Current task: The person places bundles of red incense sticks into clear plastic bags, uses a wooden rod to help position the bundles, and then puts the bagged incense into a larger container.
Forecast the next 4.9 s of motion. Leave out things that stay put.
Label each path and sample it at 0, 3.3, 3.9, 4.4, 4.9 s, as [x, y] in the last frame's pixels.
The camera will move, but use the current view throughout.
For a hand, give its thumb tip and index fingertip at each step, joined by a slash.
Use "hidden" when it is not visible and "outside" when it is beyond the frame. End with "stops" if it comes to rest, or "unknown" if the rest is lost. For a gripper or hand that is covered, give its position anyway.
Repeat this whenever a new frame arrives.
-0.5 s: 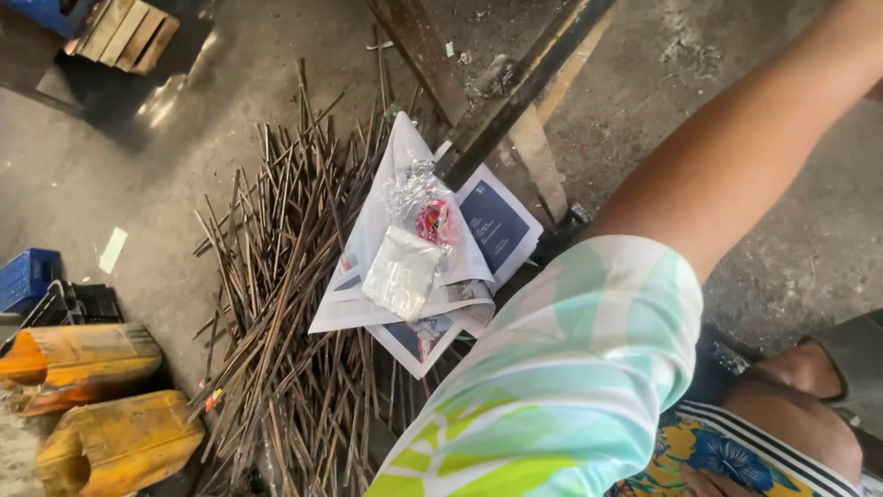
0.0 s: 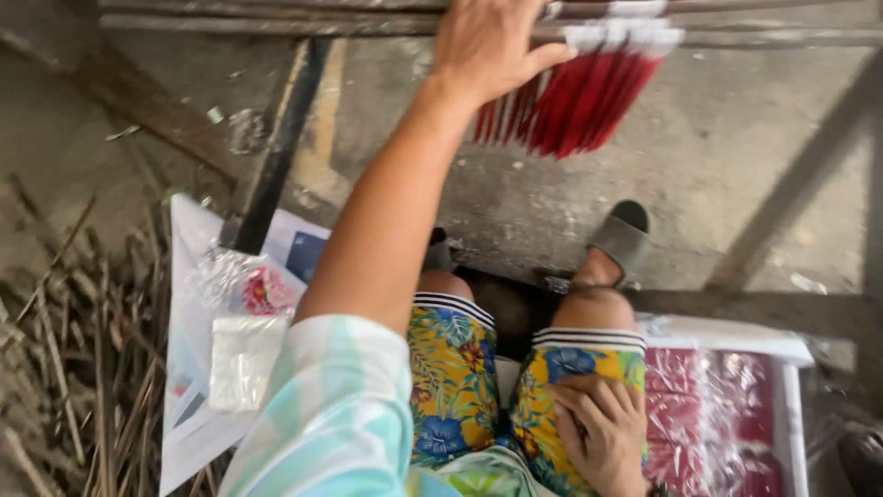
clear plastic bag: hidden hidden outside outside [563, 461]
long wooden rod: hidden [506, 147] [573, 162] stops
right hand: [563, 401]/[550, 388] [644, 251]/[686, 226] outside/[491, 461] [597, 491]/[594, 486] [627, 469]/[633, 489]

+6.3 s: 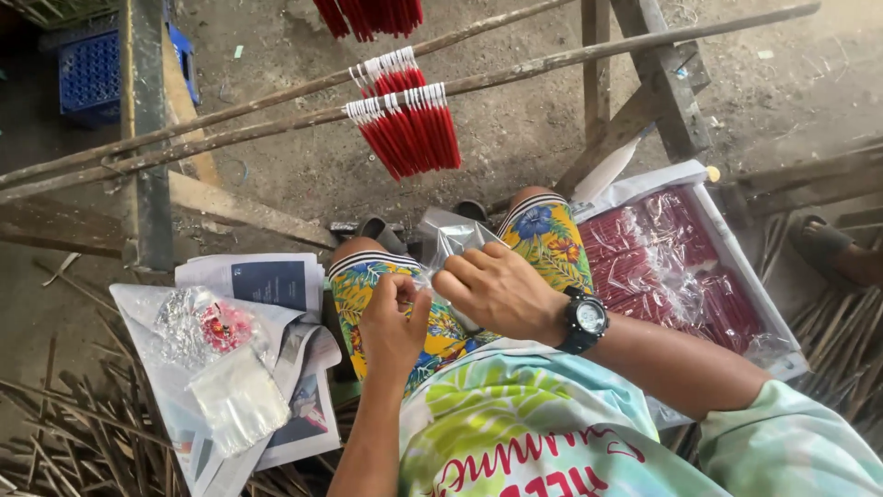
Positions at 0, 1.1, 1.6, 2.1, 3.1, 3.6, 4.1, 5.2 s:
bundle of red incense sticks: [408, 133] [408, 133] [445, 139] [425, 187] [426, 180] [428, 177] [433, 179] [431, 167]
clear plastic bag: [453, 251] [472, 315] [483, 308] [497, 236] [465, 259] [466, 250] [451, 240] [449, 244]
long wooden rod: [428, 91] [415, 92] [436, 98] [415, 120] stops
left hand: [422, 286]/[412, 292] [328, 118]/[334, 136] [455, 114]/[470, 110] [441, 201]/[448, 197] [451, 182]/[442, 163] [438, 187]/[450, 179] [418, 215]/[430, 196] [442, 234]/[440, 231]
right hand: [446, 286]/[455, 285] [505, 302]/[504, 296] [516, 296]/[509, 296] [530, 201]/[529, 206] [469, 236]/[468, 234] [484, 204]/[480, 205] [457, 203]/[444, 198] [455, 222]/[443, 207]

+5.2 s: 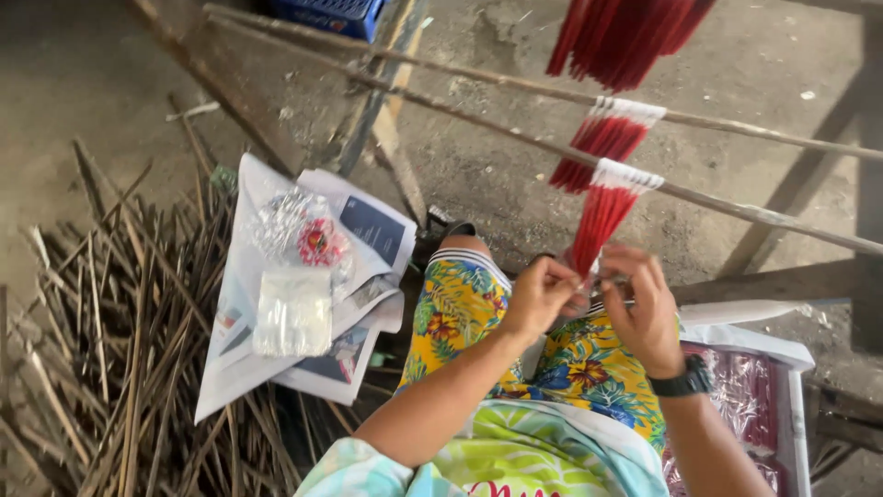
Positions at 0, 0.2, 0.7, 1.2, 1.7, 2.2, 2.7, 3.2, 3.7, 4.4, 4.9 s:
bundle of red incense sticks: [604, 218] [611, 218] [614, 219] [621, 218] [611, 221] [625, 211] [627, 214] [640, 216] [639, 210] [728, 351] outside
bundle of red incense sticks: [602, 139] [602, 139] [608, 142] [560, 209] [560, 210] [571, 203] [566, 205] [594, 197] [602, 198] [662, 319] outside
clear plastic bag: [582, 293] [584, 300] [587, 278] [606, 277] [591, 284] [573, 294] [572, 292] [587, 292] [592, 266] [693, 401] outside
long wooden rod: [607, 168] [607, 168] [607, 168] [607, 168] [607, 168] [607, 168] [607, 168] [607, 168] [640, 178] [617, 271] [632, 454]
long wooden rod: [586, 99] [586, 99] [591, 104] [570, 155] [561, 135] [525, 123] [531, 132] [572, 149] [590, 154] [551, 244] [572, 417]
left hand: [579, 280]/[573, 275] [581, 272]/[576, 267] [645, 138]/[636, 95] [586, 198]/[577, 197] [595, 203]/[579, 195] [598, 180]/[576, 167] [596, 193]/[568, 167] [613, 231]/[586, 206] [559, 148]/[562, 131] [550, 291]/[542, 271] [457, 431]/[450, 410]
right hand: [606, 278]/[605, 260] [599, 297]/[598, 285] [603, 291]/[607, 286] [629, 282]/[631, 285] [598, 287]/[591, 283] [575, 295]/[571, 266] [593, 298]/[578, 266] [591, 260]/[597, 264] [617, 228]/[622, 227] [736, 408]/[732, 409] unknown

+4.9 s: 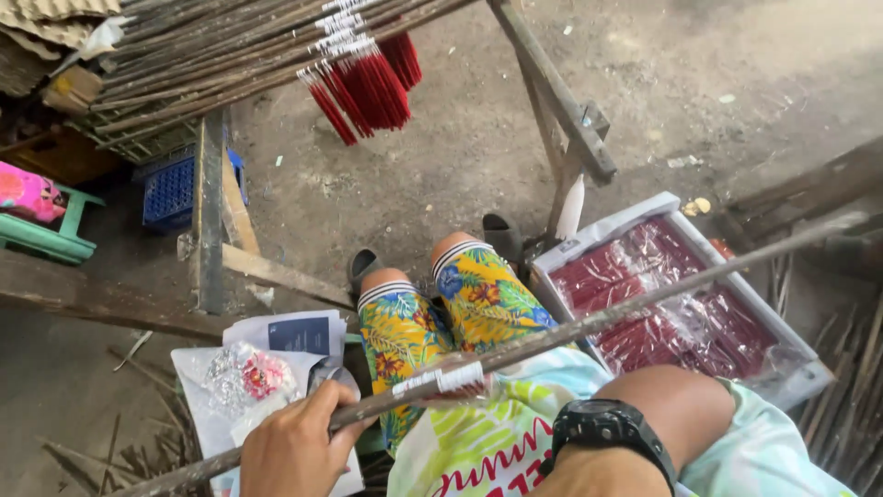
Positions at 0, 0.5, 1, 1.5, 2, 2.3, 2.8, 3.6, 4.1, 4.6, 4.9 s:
bundle of red incense sticks: [459, 384] [448, 358] hidden hidden hidden [411, 367] [405, 376] [401, 376] [456, 336] stops
bundle of red incense sticks: [421, 391] [411, 362] hidden hidden hidden [409, 371] [400, 381] [394, 378] [449, 334] stops
clear plastic bag: [448, 382] [412, 363] [409, 369] [408, 374] [407, 378] [410, 369] [403, 378] [399, 377] [454, 337] stops
long wooden rod: [510, 355] [411, 373] [383, 385] [409, 388] [445, 367] [447, 360] [372, 397] [256, 461] outside outside hidden
long wooden rod: [483, 362] [387, 378] [358, 393] [216, 494] outside hidden hidden hidden hidden hidden hidden
left hand: [368, 425]/[347, 413] [372, 406]/[356, 389] [366, 400]/[359, 386] [200, 482]/outside outside [301, 480]/[291, 458] [348, 426]/[328, 430] [232, 490]/[203, 490] outside outside [332, 400]/[319, 398]
right hand: outside/[514, 488] [442, 344]/[427, 332] [389, 384]/[395, 367] [400, 384]/[408, 365] [405, 355]/[410, 353] [399, 340]/[406, 330] [403, 360]/[393, 343] [401, 392]/[396, 362] [483, 317]/[487, 299] [480, 286]/[472, 275] [475, 312]/[467, 296]

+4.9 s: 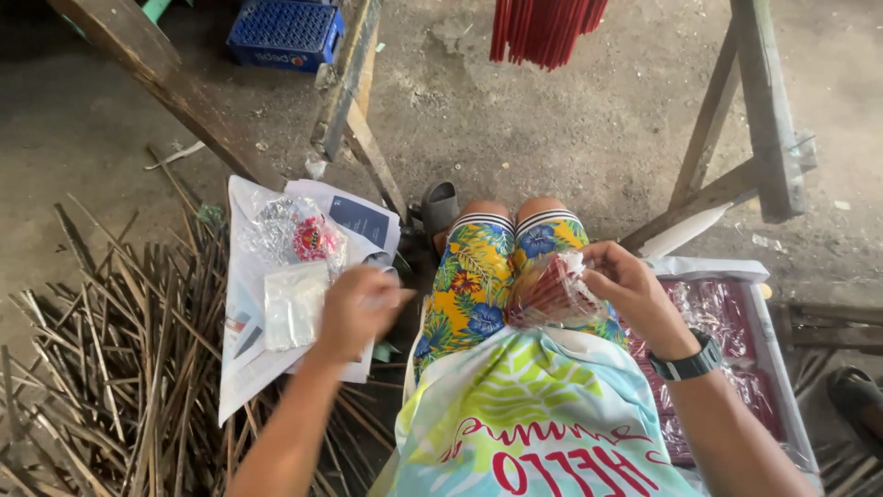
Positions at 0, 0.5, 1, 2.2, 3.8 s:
bundle of red incense sticks: [552, 291] [584, 302] [593, 300] [551, 294] [676, 446]
bundle of red incense sticks: [545, 286] [577, 297] [583, 296] [545, 290] [674, 438]
clear plastic bag: [552, 291] [585, 302] [595, 290] [549, 271] [679, 445]
left hand: [409, 293]/[398, 284] [573, 316]/[581, 289] [585, 318]/[570, 307] [543, 264]/[540, 256] [528, 289]/[518, 273]
right hand: [584, 281]/[580, 262] [596, 271]/[592, 248] [663, 246]/[621, 206] [523, 317]/[541, 288] [700, 464]/[722, 459]

